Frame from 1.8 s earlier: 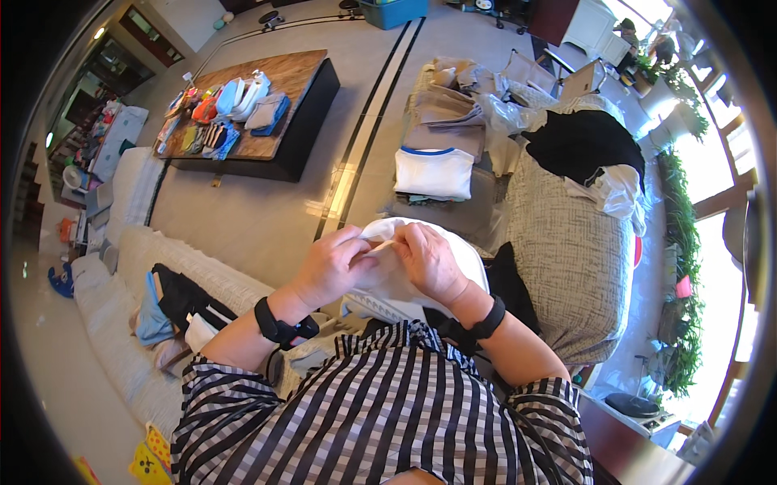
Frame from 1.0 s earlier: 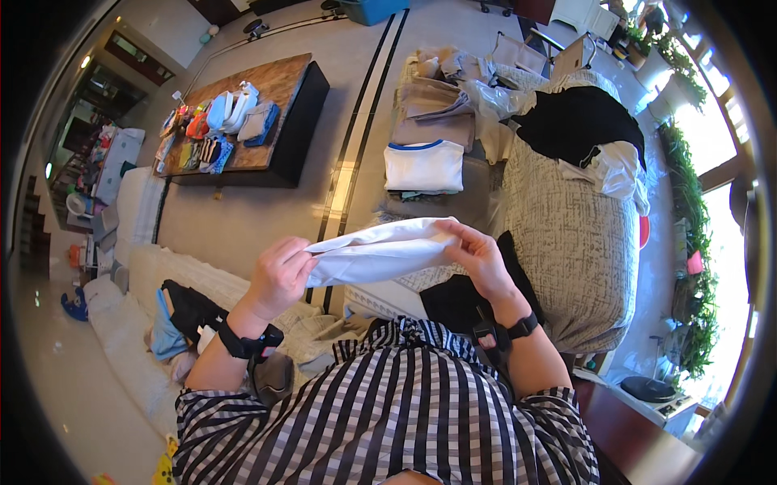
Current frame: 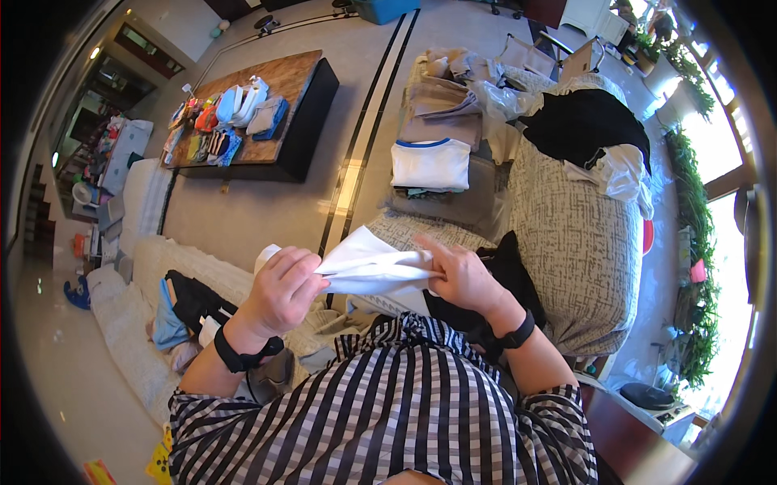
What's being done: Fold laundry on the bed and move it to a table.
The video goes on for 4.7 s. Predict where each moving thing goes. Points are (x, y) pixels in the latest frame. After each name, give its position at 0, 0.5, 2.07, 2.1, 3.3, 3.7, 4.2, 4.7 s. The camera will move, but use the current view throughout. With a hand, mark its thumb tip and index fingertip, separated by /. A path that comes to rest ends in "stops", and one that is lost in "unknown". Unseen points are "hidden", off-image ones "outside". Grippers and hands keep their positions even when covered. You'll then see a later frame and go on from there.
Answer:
white garment: (370, 267) (407, 226) (479, 203) (477, 202) (397, 289) stops
left hand: (325, 281)/(314, 279) (378, 266)/(363, 240) (413, 209)/(405, 207) (409, 204)/(396, 205) (385, 318)/(388, 308) (427, 310)/(428, 283) (433, 295)/(432, 274) (352, 299)/(340, 296)
right hand: (436, 275)/(430, 257) (462, 215)/(461, 202) (590, 194)/(592, 185) (587, 195)/(590, 186) (449, 307)/(444, 287) (434, 255)/(446, 246) (436, 260)/(433, 258) (436, 280)/(428, 268)

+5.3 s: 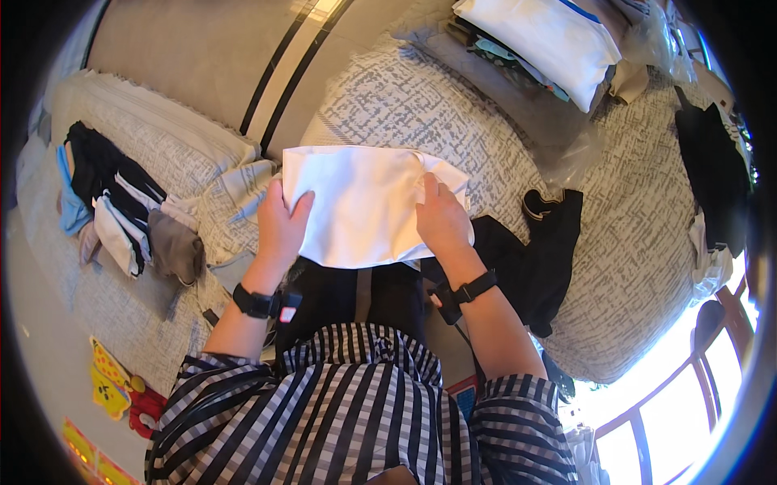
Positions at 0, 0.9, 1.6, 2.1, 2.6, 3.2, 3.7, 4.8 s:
white garment: (367, 206) (424, 193) (405, 198) (387, 210) (432, 252) (555, 230) (643, 289) (500, 312)
left hand: (310, 195)/(295, 187) (429, 236)/(419, 207) unknown
right hand: (419, 207)/(427, 177) (448, 214)/(443, 203) (427, 220)/(457, 207) (401, 222)/(397, 208) (478, 287)/(476, 244) (530, 306)/(544, 272) (639, 339)/(647, 295) (585, 299)/(575, 274)

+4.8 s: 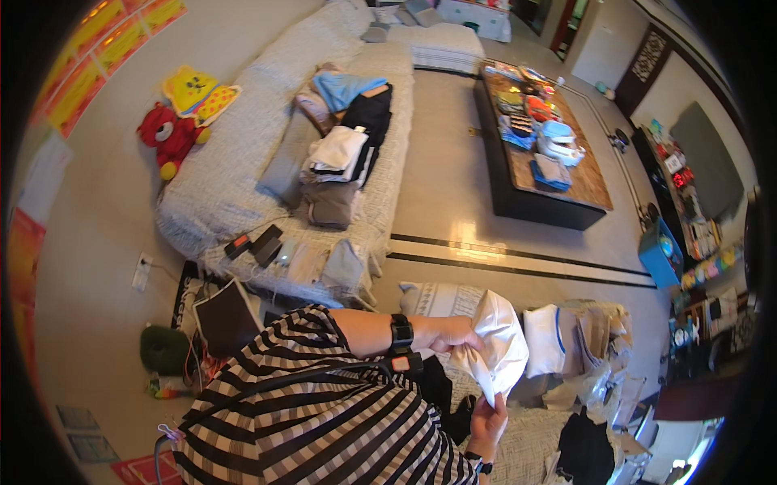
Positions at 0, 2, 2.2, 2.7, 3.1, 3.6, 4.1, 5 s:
white garment: (498, 346) (286, 194) (296, 189) (299, 210) (303, 205) (255, 170) (212, 175) (200, 201)
red plush tiger: (170, 136) (170, 136) (170, 136) (172, 133) (191, 110) (198, 105) stops
yellow cat pillow: (198, 95) (198, 95) (198, 95) (198, 95) (219, 76) (234, 74) stops
left hand: (484, 348)/(487, 347) (252, 207)/(260, 206) (196, 200)/(191, 202) (186, 151)/(177, 160) (202, 123)/(196, 136) (236, 168)/(240, 162) (178, 174)/(183, 174) (207, 179)/(197, 167)
right hand: (501, 393)/(501, 385) (294, 184)/(295, 184) (318, 191)/(322, 187) (343, 230)/(352, 229) (342, 222)/(350, 220) (286, 166)/(296, 166) (204, 142)/(209, 144) (349, 263)/(354, 263)

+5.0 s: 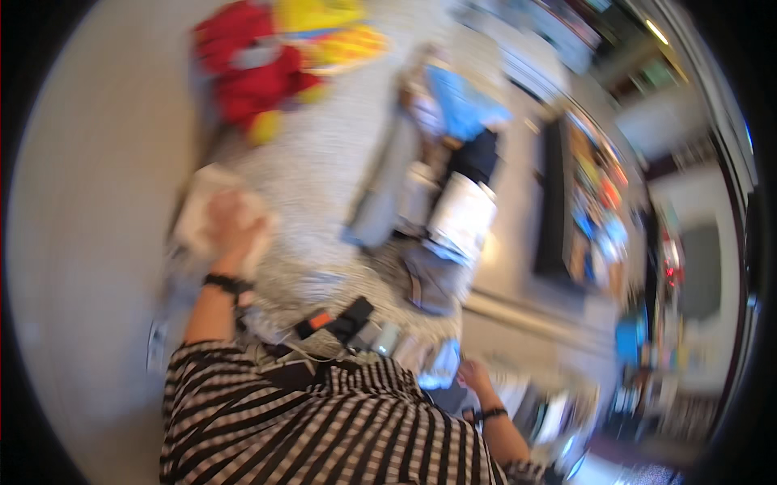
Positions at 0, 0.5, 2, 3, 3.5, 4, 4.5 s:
white garment: (222, 221) (189, 181) hidden outside hidden hidden hidden
black shirt with striped trim: hidden (489, 467) (581, 464) (618, 450) (608, 474) outside outside
left hand: (259, 221)/(238, 193) (232, 187)/(214, 178) (602, 453)/(605, 449) (663, 432)/(662, 432) (590, 445)/(599, 432) (571, 484)/(572, 478) outside/(575, 484)
right hand: (454, 369)/(457, 367) (432, 421)/(432, 418) (595, 479)/(595, 473) (606, 461)/(610, 455) (644, 484)/(650, 477) outside outside

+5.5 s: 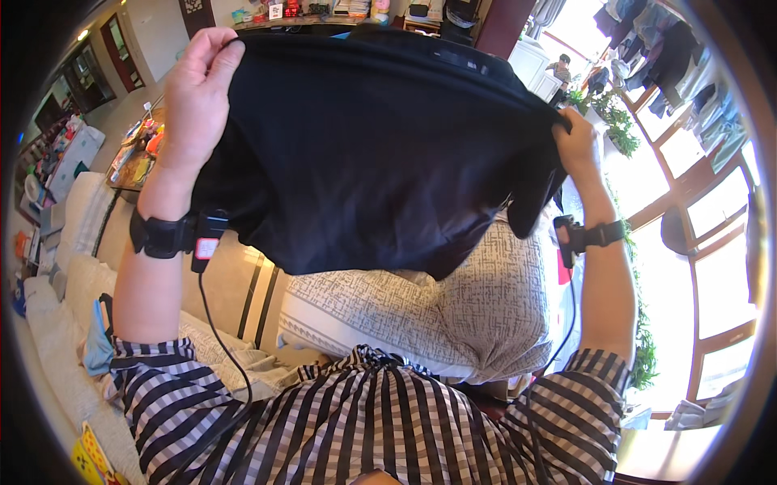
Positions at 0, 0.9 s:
black shirt with striped trim: (376, 155) (330, 187)
left hand: (236, 46)/(237, 42) (127, 100)/(126, 91)
right hand: (556, 122)/(557, 116) (533, 145)/(522, 149)

